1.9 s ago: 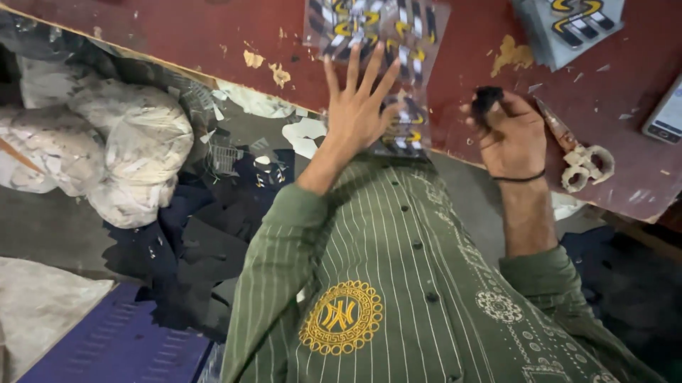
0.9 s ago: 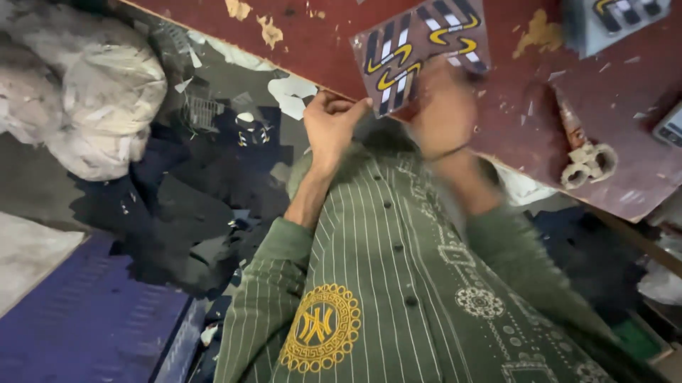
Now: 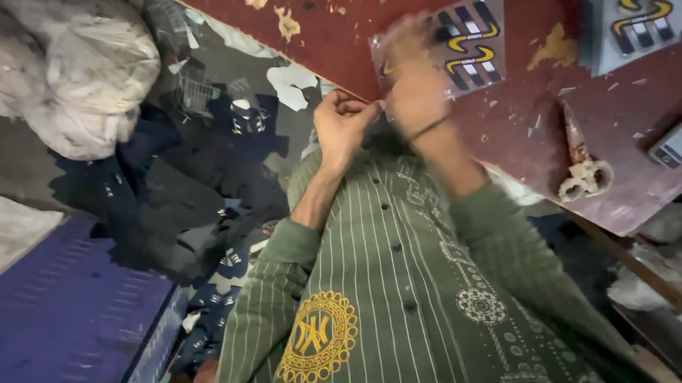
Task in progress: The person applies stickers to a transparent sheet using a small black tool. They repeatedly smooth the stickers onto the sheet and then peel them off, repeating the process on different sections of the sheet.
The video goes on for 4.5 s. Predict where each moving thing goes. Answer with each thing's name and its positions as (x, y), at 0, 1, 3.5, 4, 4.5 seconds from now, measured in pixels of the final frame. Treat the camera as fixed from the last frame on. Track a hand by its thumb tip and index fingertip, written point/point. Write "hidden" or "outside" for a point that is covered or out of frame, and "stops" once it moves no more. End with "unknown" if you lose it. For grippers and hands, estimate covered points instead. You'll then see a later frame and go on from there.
small black wad tool: (435, 35) (423, 103) hidden hidden hidden
clear sticker sheet: hidden hidden outside outside (327, 39)
clear sticker sheet: hidden hidden hidden outside (253, 14)
left hand: (374, 102)/(362, 96) (370, 99)/(358, 93) (339, 16)/(315, 2) outside (319, 83)/(278, 61)
right hand: (401, 63)/(393, 50) (388, 146)/(386, 120) unknown

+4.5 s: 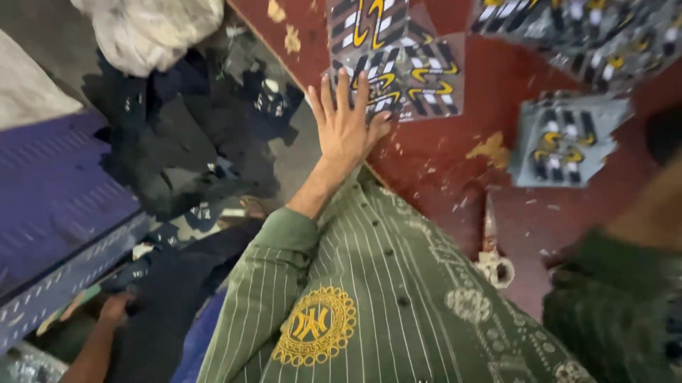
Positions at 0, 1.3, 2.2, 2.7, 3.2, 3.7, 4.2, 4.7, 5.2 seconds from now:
small black wad tool: hidden (456, 133) (432, 133) (423, 98) (415, 65) (514, 117) (454, 146) (472, 133) (454, 127)
clear sticker sheet: (410, 81) (413, 111) (445, 102) (434, 100) (441, 103) (439, 102) (412, 112) hidden hidden
clear sticker sheet: (368, 27) (348, 32) (392, 20) (392, 20) (392, 20) (392, 20) (392, 20) (337, 18) (399, 84)
clear sticker sheet: (419, 30) (368, 31) (332, 30) stops
left hand: (385, 112)/(362, 75) (370, 125)/(368, 97) (397, 139)/(399, 96) (383, 139)/(383, 87) (381, 134)/(382, 84) (389, 137)/(385, 81) (364, 110)/(364, 87) (362, 81)/(349, 33) (366, 147)/(378, 133)

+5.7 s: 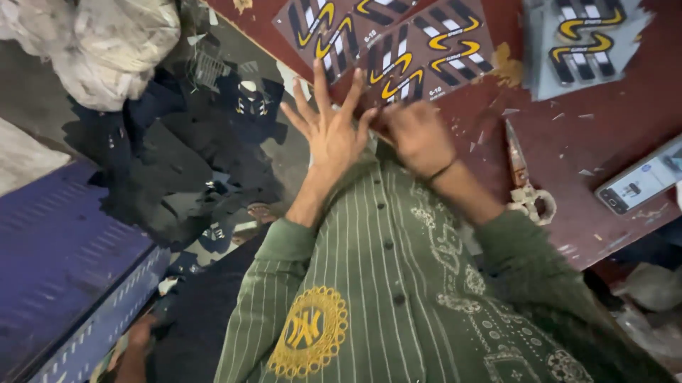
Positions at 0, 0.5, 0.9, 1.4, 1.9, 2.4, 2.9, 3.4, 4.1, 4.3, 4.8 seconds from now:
left hand: (374, 112)/(359, 73) (372, 114)/(360, 74) (371, 113)/(358, 73) (372, 108)/(357, 69) (374, 107)/(360, 69) (372, 106)/(358, 68) (371, 104)/(359, 65) (371, 109)/(357, 69) (376, 83)/(354, 41) (367, 73)/(354, 49) (362, 80)/(354, 61)
right hand: (414, 118)/(407, 98) (448, 60)/(444, 34) (403, 57)/(397, 40) (371, 73)/(368, 58) (406, 81)/(406, 62) (430, 103)/(431, 84) (420, 106)/(416, 89) unknown

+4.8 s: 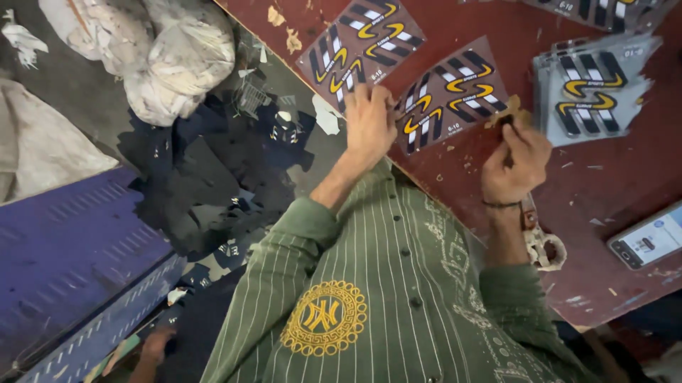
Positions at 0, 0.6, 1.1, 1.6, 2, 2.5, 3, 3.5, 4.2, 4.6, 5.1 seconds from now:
small black wad tool: (505, 121) (496, 113) hidden hidden hidden (380, 85) (405, 85) (433, 85) (381, 81) (429, 91) (491, 102)
clear sticker sheet: (360, 49) (389, 71) (438, 85) (448, 86) (446, 83) (442, 81) (427, 82) (430, 89) (430, 91) (427, 97) (476, 86)
left hand: (392, 111)/(388, 93) (368, 111)/(338, 74) (384, 126)/(382, 102) (391, 127)/(388, 104) (389, 126)/(385, 103) (382, 126)/(381, 102) (385, 124)/(380, 101) (384, 127)/(381, 102) (381, 127)/(379, 104) (381, 127)/(380, 102) (393, 117)/(391, 93)
right hand: (508, 137)/(504, 125) (503, 125)/(501, 113) (442, 134)/(438, 120) (455, 132)/(455, 116) (471, 101)/(468, 86) (421, 90)/(417, 77) (435, 76)/(425, 53) (444, 94)/(441, 74) (397, 97)/(389, 82) (431, 118)/(428, 104) (485, 131)/(488, 111)

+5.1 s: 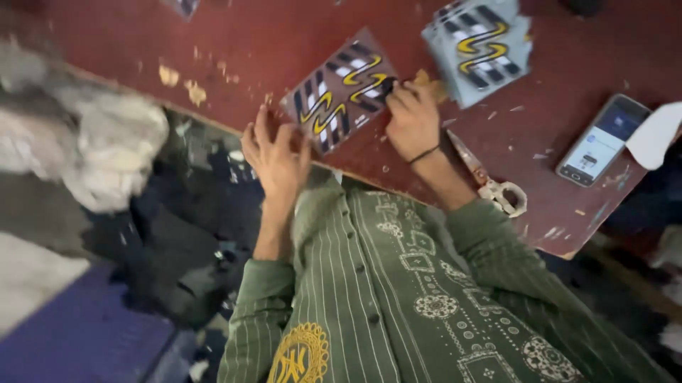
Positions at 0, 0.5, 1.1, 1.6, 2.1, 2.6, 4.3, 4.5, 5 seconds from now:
small black wad tool: (391, 87) (380, 112) (400, 116) (399, 118) (410, 128) (400, 156) stops
clear sticker sheet: (482, 48) (482, 48) (482, 48) (482, 48) (482, 48) (460, 38) hidden outside (478, 39)
left hand: (308, 140)/(294, 120) (270, 85)/(270, 73) (231, 97)/(205, 72) (232, 99)/(206, 75) (233, 93)/(204, 66) (231, 98)/(200, 72) (254, 111)/(222, 90) (253, 107)/(221, 85) (250, 106)/(220, 85)
right hand: (395, 115)/(388, 98) (393, 139)/(384, 120) (412, 138)/(408, 125) (410, 140)/(408, 125) (416, 146)/(419, 134) (475, 59)/(509, 43) unknown

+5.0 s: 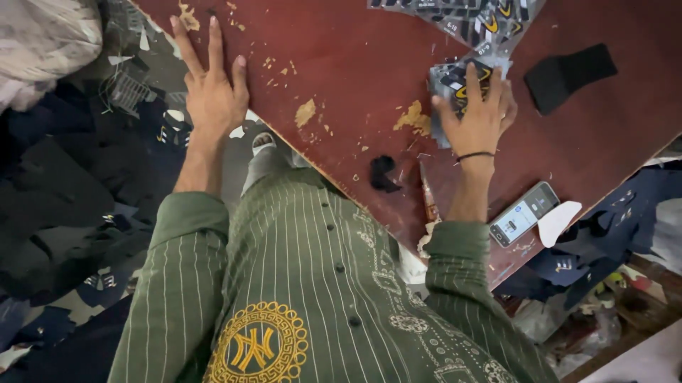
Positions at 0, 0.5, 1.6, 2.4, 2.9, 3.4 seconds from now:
left hand: (238, 65)/(212, 25) (239, 66)/(204, 25) (269, 165)/(254, 140) (267, 224)/(256, 208) (274, 222)/(260, 207) (287, 240)/(289, 227)
right hand: (435, 102)/(475, 68) (426, 108)/(470, 87) (396, 230)/(399, 212) (463, 252)/(470, 251) (472, 243)/(500, 219) (361, 266)/(349, 250)

